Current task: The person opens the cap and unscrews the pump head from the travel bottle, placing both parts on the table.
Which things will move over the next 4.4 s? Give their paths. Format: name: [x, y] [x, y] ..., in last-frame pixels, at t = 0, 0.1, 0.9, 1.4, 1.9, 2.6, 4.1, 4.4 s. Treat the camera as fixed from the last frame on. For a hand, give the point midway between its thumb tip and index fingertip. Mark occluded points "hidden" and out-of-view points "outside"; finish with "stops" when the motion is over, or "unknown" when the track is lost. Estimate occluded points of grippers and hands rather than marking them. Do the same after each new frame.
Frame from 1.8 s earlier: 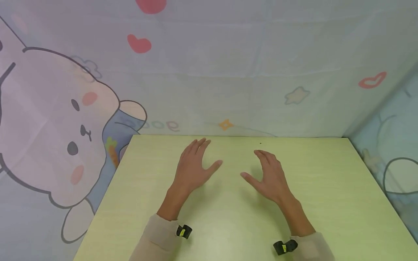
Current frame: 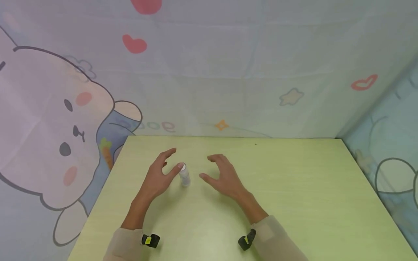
small clear travel bottle with white pump: [185, 178] [185, 178] [185, 178] [184, 177] [188, 175] [198, 171] [226, 168] [229, 169]
clear plastic bottle cap: [183, 169] [183, 169] [183, 169] [182, 168] [186, 167] [197, 162] [225, 159] [229, 160]
left hand: [180, 155] [179, 157] [179, 170] [182, 172] [187, 171] [196, 167] [222, 164] [226, 165]
right hand: [203, 164] [201, 165] [193, 169] [189, 172] [189, 172] [199, 167] [224, 165] [228, 166]

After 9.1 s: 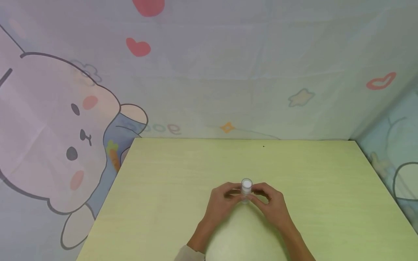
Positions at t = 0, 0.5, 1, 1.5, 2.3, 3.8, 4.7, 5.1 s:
right hand: [244, 189] [244, 189] [246, 188] [246, 185] [244, 183] [243, 184] [242, 181] [242, 180]

